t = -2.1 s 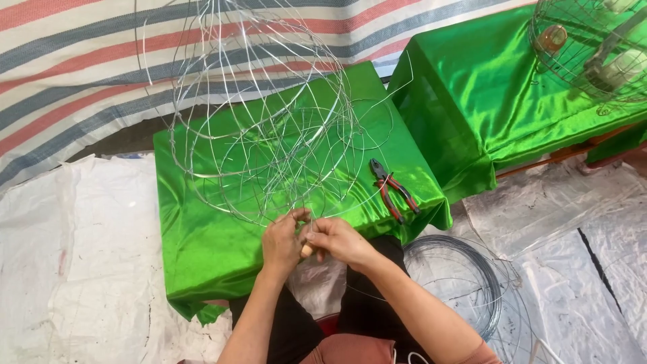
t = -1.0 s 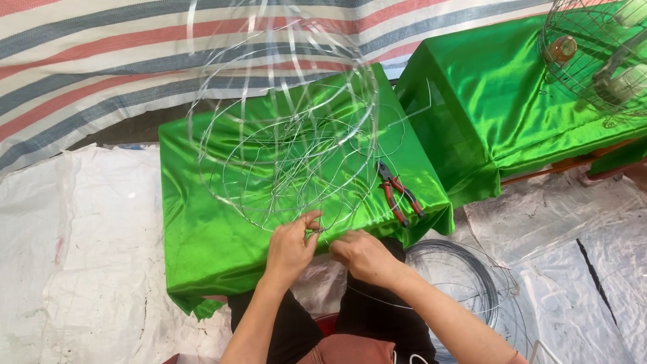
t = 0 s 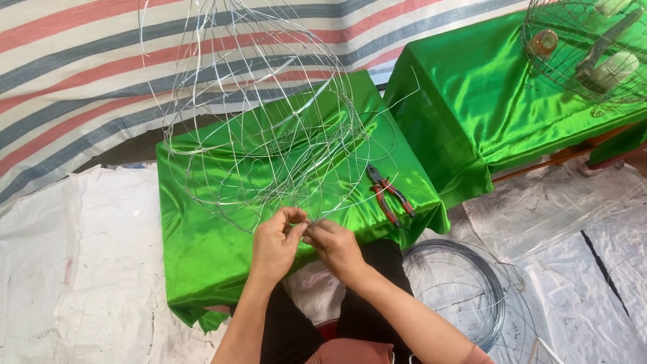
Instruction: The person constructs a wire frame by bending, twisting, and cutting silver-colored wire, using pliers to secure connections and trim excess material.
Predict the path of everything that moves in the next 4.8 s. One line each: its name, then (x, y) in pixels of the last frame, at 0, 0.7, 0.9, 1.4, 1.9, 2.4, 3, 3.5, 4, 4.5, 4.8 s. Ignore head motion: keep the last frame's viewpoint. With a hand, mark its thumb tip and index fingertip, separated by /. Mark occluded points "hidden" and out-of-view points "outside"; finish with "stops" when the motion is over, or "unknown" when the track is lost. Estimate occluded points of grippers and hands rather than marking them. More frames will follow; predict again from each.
silver wire cage frame: (263, 116) (258, 113) (255, 114) (251, 119) (247, 127) (255, 135) (256, 135) (257, 134) (267, 138) (261, 140) (255, 142)
red and black pliers: (385, 191) (385, 191) (385, 191) (385, 191) (385, 191) (385, 191) (383, 194) (405, 234) (348, 272) (338, 277) (337, 269)
left hand: (305, 226)/(308, 219) (296, 233)/(307, 221) (303, 231)/(303, 216) (308, 227)/(309, 218) (301, 236)/(302, 226) (305, 247)/(301, 229) (301, 248)/(303, 219) (302, 248)/(301, 224) (303, 248)/(306, 224) (313, 245)/(309, 241) (304, 241)/(301, 232)
right hand: (302, 236)/(304, 235) (301, 224)/(304, 228) (300, 217)/(304, 223) (311, 218)/(316, 237) (315, 263)/(311, 249) (309, 252)/(302, 256) (389, 214)/(396, 213) (422, 239)/(404, 244) (361, 318)/(346, 280) (359, 320)/(335, 301) (352, 318)/(332, 280)

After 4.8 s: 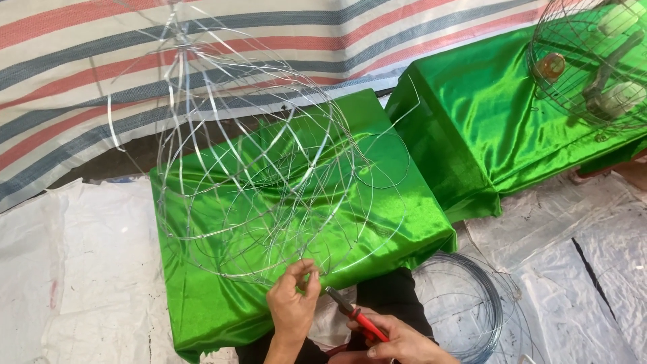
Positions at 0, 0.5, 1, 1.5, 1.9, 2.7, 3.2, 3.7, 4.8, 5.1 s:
silver wire cage frame: (258, 167) (258, 164) (260, 167) (261, 165) (262, 165) (267, 168) (274, 168) (274, 181) (283, 187) (283, 187)
red and black pliers: (359, 317) (352, 313) (348, 299) (346, 297) (346, 296) (348, 295) (351, 295) (415, 275) (396, 202) (402, 207)
left hand: (315, 274)/(311, 263) (312, 277)/(311, 267) (314, 278)/(313, 268) (315, 278)/(313, 269) (315, 279)/(315, 274) (318, 279)/(318, 279) (323, 283)/(321, 279) (303, 295)/(310, 274) (261, 308)/(258, 293) (304, 279)/(274, 242)
right hand: (369, 358)/(345, 313) (364, 351)/(339, 310) (373, 331)/(347, 300) (365, 326)/(345, 300) (367, 321)/(355, 305) (357, 305)/(360, 305) (362, 305)/(356, 296) (430, 298)/(416, 274) (397, 236)/(399, 217) (392, 244)/(393, 227)

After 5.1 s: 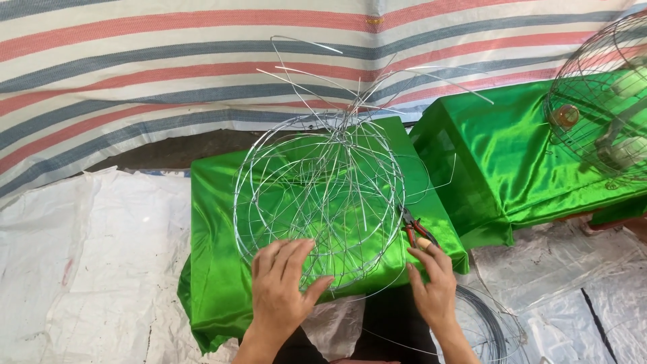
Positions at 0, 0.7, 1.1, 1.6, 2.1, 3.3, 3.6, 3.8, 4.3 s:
silver wire cage frame: (319, 197) (318, 197) (308, 191) (303, 172) (312, 171) stops
long silver wire strand: hidden hidden (402, 350) (402, 350) (400, 337) (391, 308) (366, 328) (331, 345) outside
left hand: (333, 279)/(309, 243) (328, 265)/(315, 260) (306, 235)/(292, 228) (308, 228)/(292, 216) (292, 263)/(272, 247) (326, 317)/(330, 322) (284, 315)/(291, 312) (266, 339)/(262, 339) outside
right hand: (409, 265)/(411, 249) (328, 319)/(325, 288) (394, 296)/(389, 279) (412, 279)/(409, 265) (388, 305)/(384, 298) (471, 300)/(481, 321) (432, 337)/(427, 350) (382, 349)/(384, 361) (349, 363)/outside

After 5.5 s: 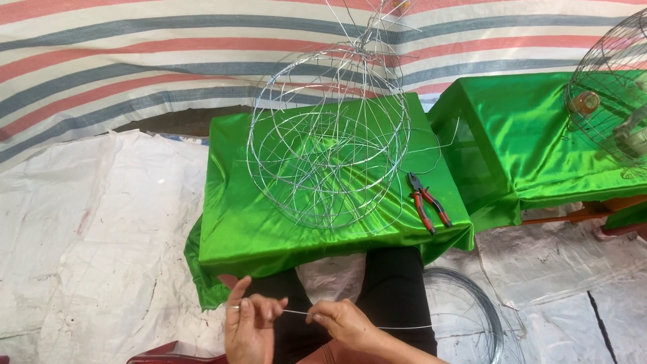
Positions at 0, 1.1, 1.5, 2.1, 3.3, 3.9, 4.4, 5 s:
red and black pliers: (426, 199) (426, 199) (426, 199) (426, 199) (422, 241) (322, 278) (310, 279) (311, 294)
long silver wire strand: (298, 312) (307, 267) (272, 272) (319, 278) (253, 249) (246, 266) (264, 286) (265, 301)
left hand: (247, 303)/(248, 281) (285, 249)/(292, 236) (206, 241)/(212, 236) (315, 273)/(313, 270) (280, 245)/(277, 243) (274, 255)/(270, 255) (277, 265)/(285, 248) (292, 269)/(297, 248)
right hand: (314, 317)/(308, 322) (345, 292)/(340, 294) (341, 298)/(336, 299) (333, 286)/(329, 284) (422, 274)/(411, 245) (332, 312)/(323, 282) (320, 314)/(318, 307) (321, 328)/(313, 307)

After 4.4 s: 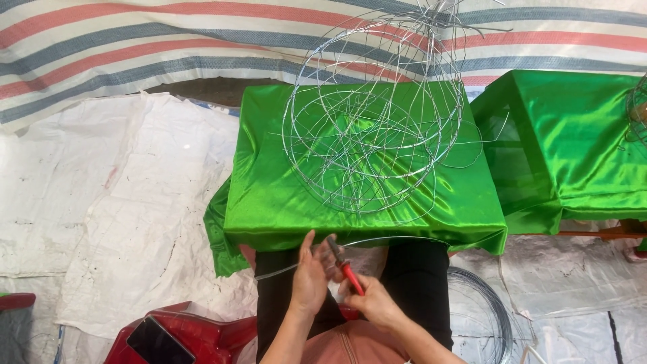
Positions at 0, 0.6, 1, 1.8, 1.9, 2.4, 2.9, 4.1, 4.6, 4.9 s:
red and black pliers: (347, 268) (345, 282) (346, 285) (361, 347) (371, 334) (444, 188) (458, 199) stops
long silver wire strand: (293, 267) (293, 281) (295, 281) hidden hidden hidden (390, 320) (342, 288) (265, 258) (324, 256)
short cut silver wire piece: hidden hidden hidden (347, 264) (344, 271) (350, 282) (272, 221) (259, 169) stops
left hand: (305, 247)/(313, 231) (321, 253)/(326, 232) (317, 251)/(330, 228) (317, 257)/(330, 263) (304, 262)/(315, 269) (295, 269)/(303, 280) (315, 258)/(320, 271) (301, 261)/(283, 228) (52, 246)/(57, 257) (282, 241)/(283, 219)
right hand: (342, 301)/(342, 295) (343, 315)/(336, 293) (338, 310)/(339, 305) (384, 354)/(353, 340) (375, 351)/(357, 321) (430, 205)/(448, 184) (407, 323)/(396, 325) (402, 268)/(392, 262) (393, 270)/(385, 271) (372, 261)/(365, 264)

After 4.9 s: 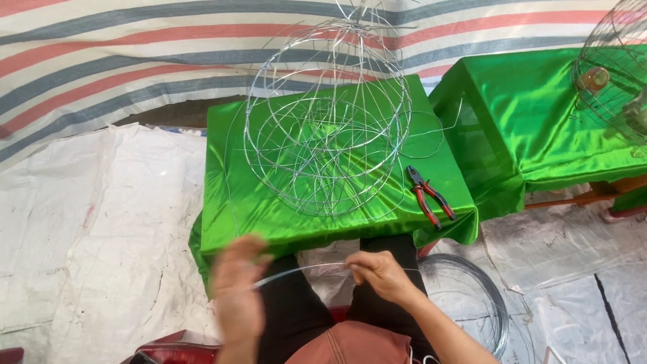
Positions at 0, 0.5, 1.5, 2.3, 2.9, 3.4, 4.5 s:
red and black pliers: (426, 193) (426, 193) (424, 187) (351, 280) (342, 312) (341, 310) (422, 196)
long silver wire strand: (303, 268) (314, 260) (330, 222) (309, 259) (312, 300) (308, 301) (286, 251)
left hand: (254, 260)/(252, 238) (317, 252)/(322, 236) (322, 211)/(328, 205) (316, 252)/(321, 250) (321, 275)/(311, 249) (312, 274)/(310, 247) (165, 290)/(201, 286)
right hand: (351, 265)/(344, 269) (340, 279)/(333, 283) (420, 194)/(432, 198) (350, 315)/(348, 295) (340, 331)/(335, 313) (335, 328)/(336, 325) (411, 207)/(425, 187)

